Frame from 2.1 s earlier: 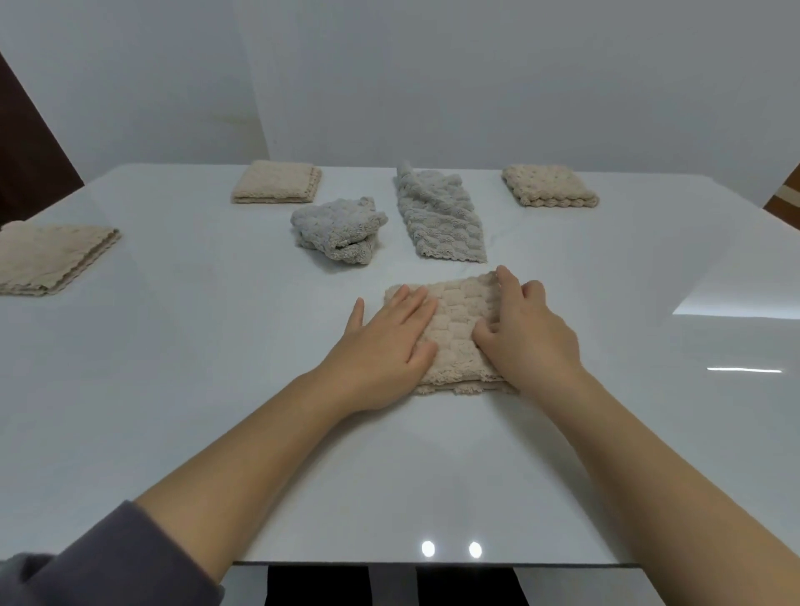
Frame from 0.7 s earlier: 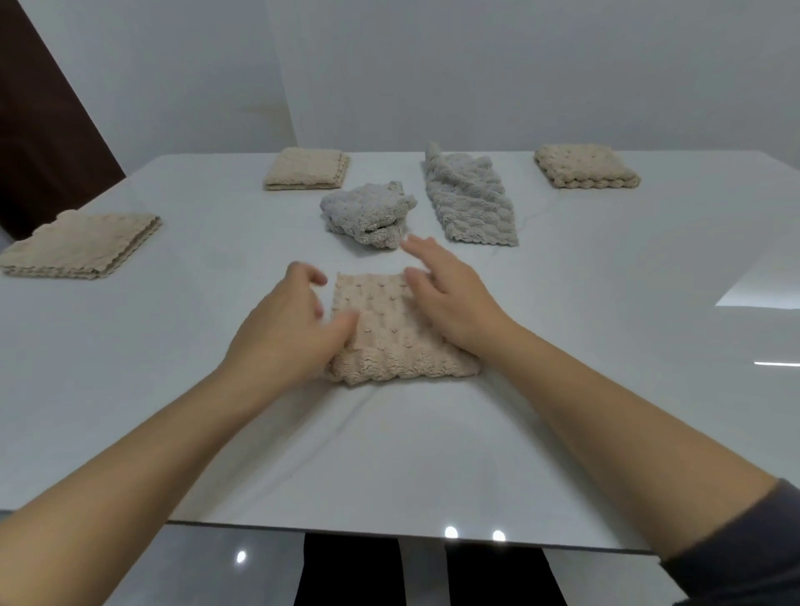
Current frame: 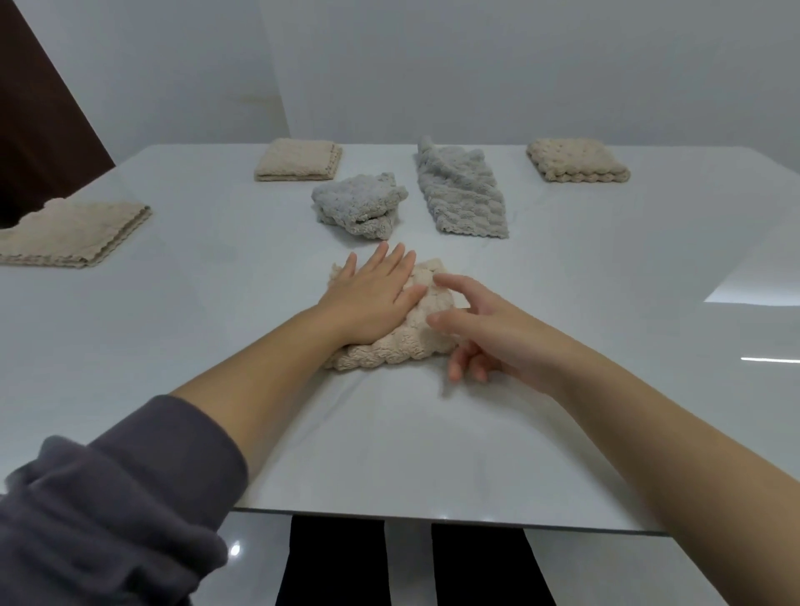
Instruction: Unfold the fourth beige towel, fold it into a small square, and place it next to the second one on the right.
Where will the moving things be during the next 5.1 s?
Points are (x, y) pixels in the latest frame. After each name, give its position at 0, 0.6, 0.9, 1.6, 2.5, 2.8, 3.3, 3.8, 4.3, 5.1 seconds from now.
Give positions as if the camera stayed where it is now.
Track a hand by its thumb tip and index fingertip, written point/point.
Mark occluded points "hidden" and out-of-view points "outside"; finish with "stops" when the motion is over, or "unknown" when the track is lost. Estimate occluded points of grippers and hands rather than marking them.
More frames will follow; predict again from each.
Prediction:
beige textured towel: (391, 315) (397, 315) (398, 316) (380, 352) (380, 320) (390, 321) (430, 286) (446, 296) (469, 294) (468, 283)
left hand: (419, 284)/(412, 249) (418, 282)/(411, 249) (416, 280)/(409, 249) (360, 288)/(328, 275) (337, 300)/(354, 266) (375, 268)/(370, 269) (372, 271)/(391, 192) (377, 270)/(350, 266) (414, 233)/(425, 254) (412, 237)/(406, 272)
right hand: (426, 319)/(426, 280) (444, 326)/(446, 280) (460, 331)/(456, 300) (468, 302)/(457, 289) (433, 294)/(424, 288) (408, 246)/(400, 246) (453, 265)/(450, 229) (466, 235)/(463, 221) (491, 227)/(477, 237) (535, 230)/(519, 244)

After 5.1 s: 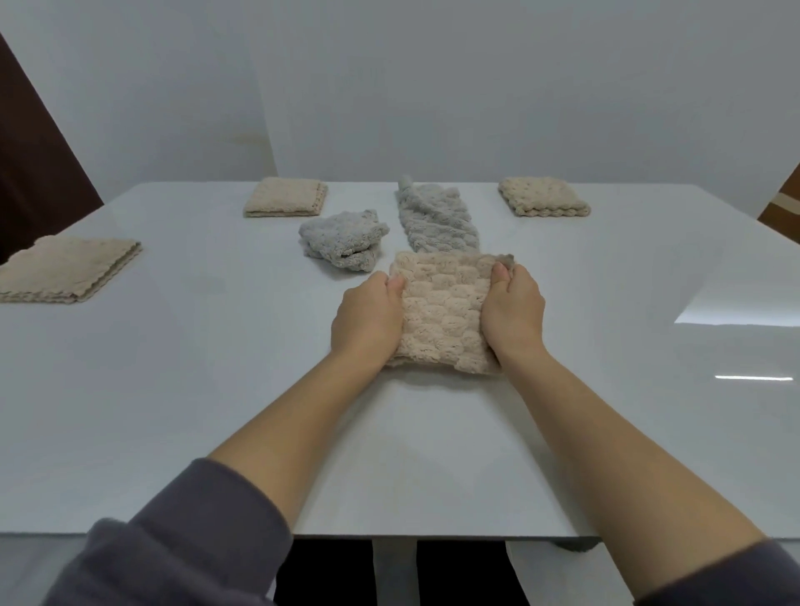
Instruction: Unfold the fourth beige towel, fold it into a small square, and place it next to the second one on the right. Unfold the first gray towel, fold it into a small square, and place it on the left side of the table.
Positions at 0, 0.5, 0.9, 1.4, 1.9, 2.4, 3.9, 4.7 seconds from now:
beige textured towel: (446, 311) (448, 354) (449, 320) (474, 307) (483, 333) (512, 330) (747, 277) (754, 271)
left hand: (394, 270)/(389, 303) (443, 283)/(432, 306) (391, 269)/(393, 290) (438, 277)/(429, 292) (473, 326)/(458, 288) (463, 300)/(447, 267) (534, 323)/(511, 286) (535, 324)/(511, 286)
right hand: (504, 263)/(491, 275) (456, 276)/(458, 298) (494, 249)/(495, 276) (533, 250)/(529, 273) (513, 299)/(513, 306) (508, 303)/(523, 265) (711, 276)/(707, 253) (664, 256)/(670, 227)

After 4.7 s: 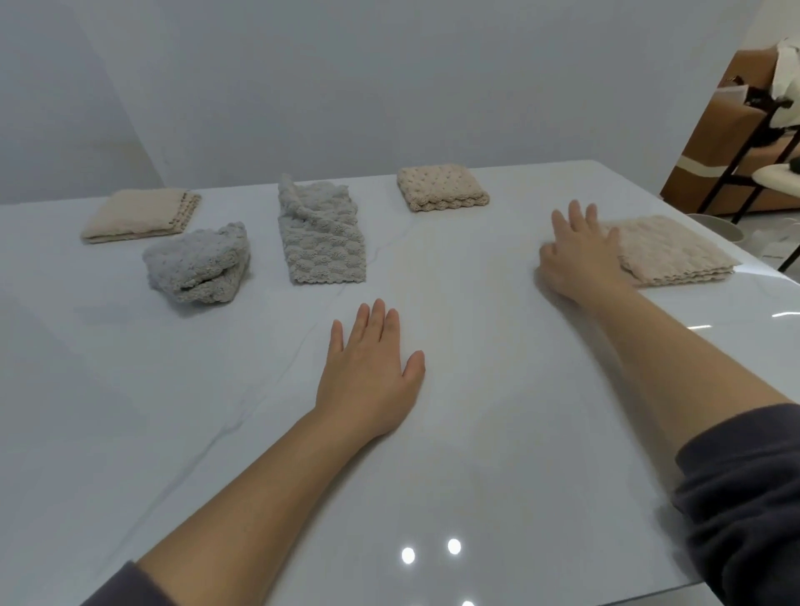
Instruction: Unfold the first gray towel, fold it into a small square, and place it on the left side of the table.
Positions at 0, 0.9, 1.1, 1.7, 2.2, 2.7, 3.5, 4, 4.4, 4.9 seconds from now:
gray textured towel: (199, 264) (203, 262) (204, 283) (212, 341) (210, 366) (236, 352) (240, 402) (243, 399) (217, 416) (221, 392)
left hand: (413, 346)/(389, 302) (181, 294)/(175, 283) (163, 289)/(140, 298) (73, 355)/(102, 367) (48, 349)/(40, 399) (110, 389)/(132, 322) (142, 418)/(184, 357) (189, 408)/(202, 335) (160, 567)/(171, 504) (81, 487)/(94, 468)
right hand: (554, 246)/(559, 214) (235, 289)/(236, 250) (253, 290)/(254, 284) (306, 328)/(302, 316) (258, 399)/(270, 379) (306, 351)/(302, 328) (258, 375)/(297, 319) (245, 392)/(270, 329) (259, 432)/(277, 395) (355, 435)/(323, 404)

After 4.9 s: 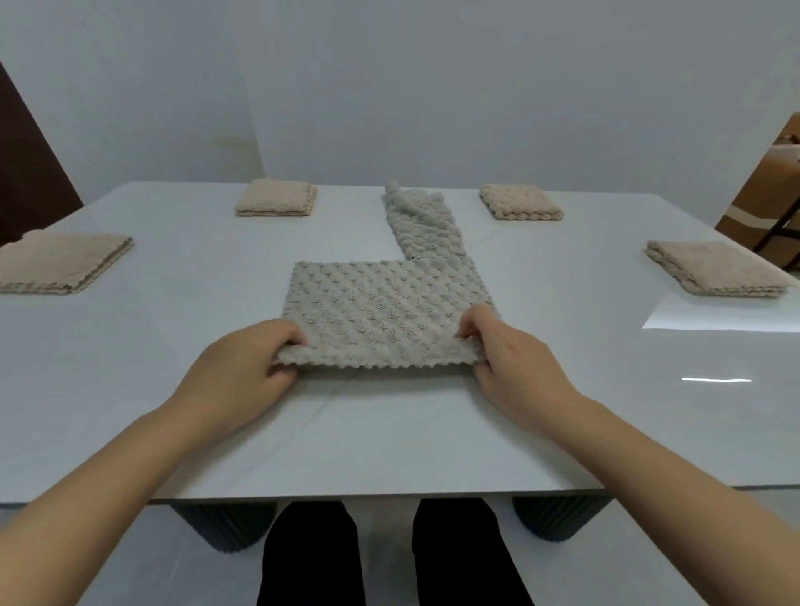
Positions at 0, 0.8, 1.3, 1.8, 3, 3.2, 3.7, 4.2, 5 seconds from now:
left hand: (292, 367)/(307, 352) (290, 282)/(271, 311) (308, 287)/(304, 282) (309, 294)/(317, 271) (298, 275)/(308, 274) (299, 280)/(312, 275) (416, 288)/(413, 249) (344, 310)/(327, 277) (330, 308)/(327, 275)
right hand: (485, 360)/(465, 333) (484, 277)/(491, 302) (473, 284)/(481, 291) (469, 303)/(480, 298) (479, 264)/(481, 267) (472, 276)/(482, 283) (467, 281)/(483, 260) (465, 282)/(484, 264) (397, 304)/(408, 274)

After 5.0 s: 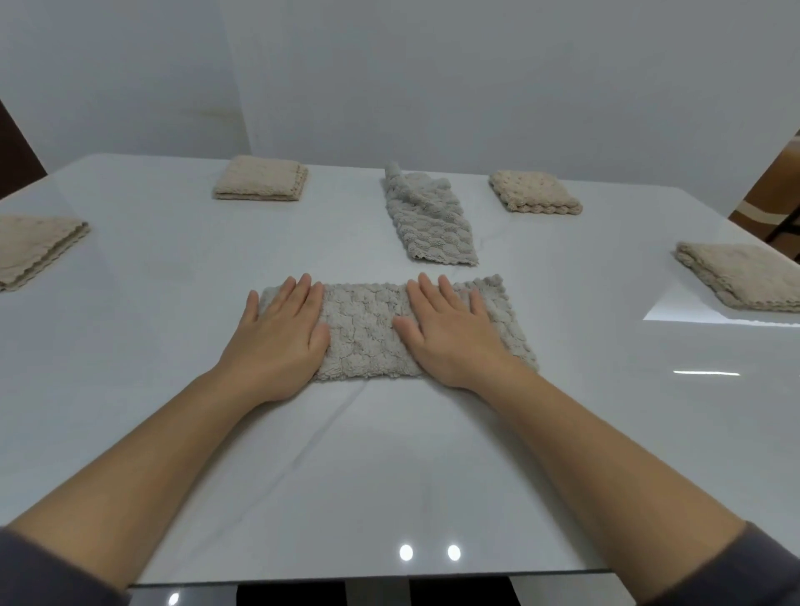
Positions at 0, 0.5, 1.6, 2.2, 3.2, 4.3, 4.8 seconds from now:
gray textured towel: (385, 329) (385, 329) (384, 329) (387, 327) (377, 327) (378, 329) (362, 331)
left hand: (320, 318)/(317, 277) (323, 318)/(318, 277) (323, 321)/(318, 280) (385, 301)/(373, 288) (298, 305)/(265, 274) (287, 291)/(247, 267) (250, 281)/(226, 315)
right hand: (399, 314)/(411, 277) (426, 269)/(438, 238) (440, 285)/(438, 255) (444, 296)/(446, 270) (378, 305)/(390, 269) (360, 315)/(373, 278) (335, 315)/(350, 277)

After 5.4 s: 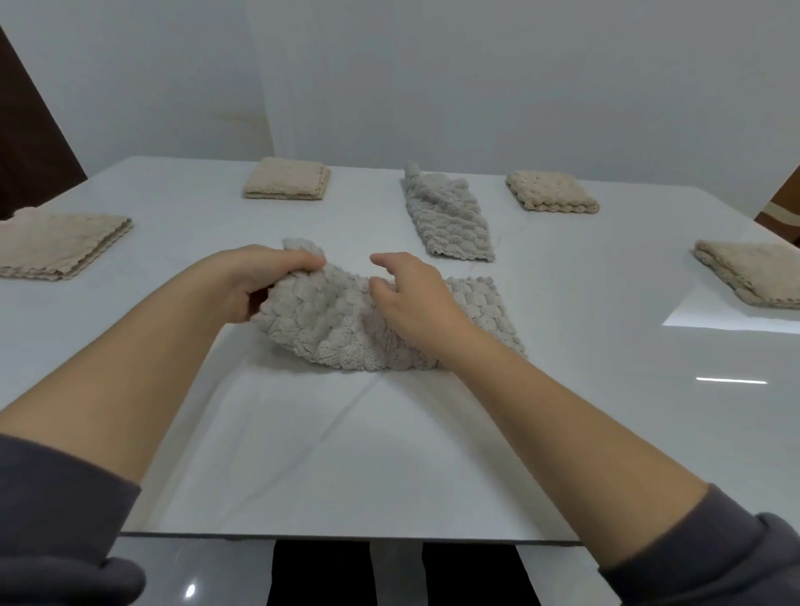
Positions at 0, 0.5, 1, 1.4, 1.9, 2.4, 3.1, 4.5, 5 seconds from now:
gray textured towel: (384, 320) (383, 322) (383, 323) (385, 323) (382, 325) (384, 322) (357, 324) (428, 308) (423, 318)
left hand: (327, 266)/(319, 285) (294, 282)/(285, 296) (363, 226)/(364, 211) (307, 251)/(310, 266) (288, 273)/(276, 252) (289, 312)/(259, 319) (258, 305)/(229, 326) (378, 292)/(384, 263) (384, 274)/(380, 250)
right hand: (378, 276)/(374, 253) (390, 272)/(388, 247) (427, 248)/(423, 244) (450, 263)/(442, 252) (464, 272)/(457, 243) (367, 307)/(378, 272) (334, 311)/(345, 274) (442, 280)/(456, 284) (435, 290)/(456, 256)

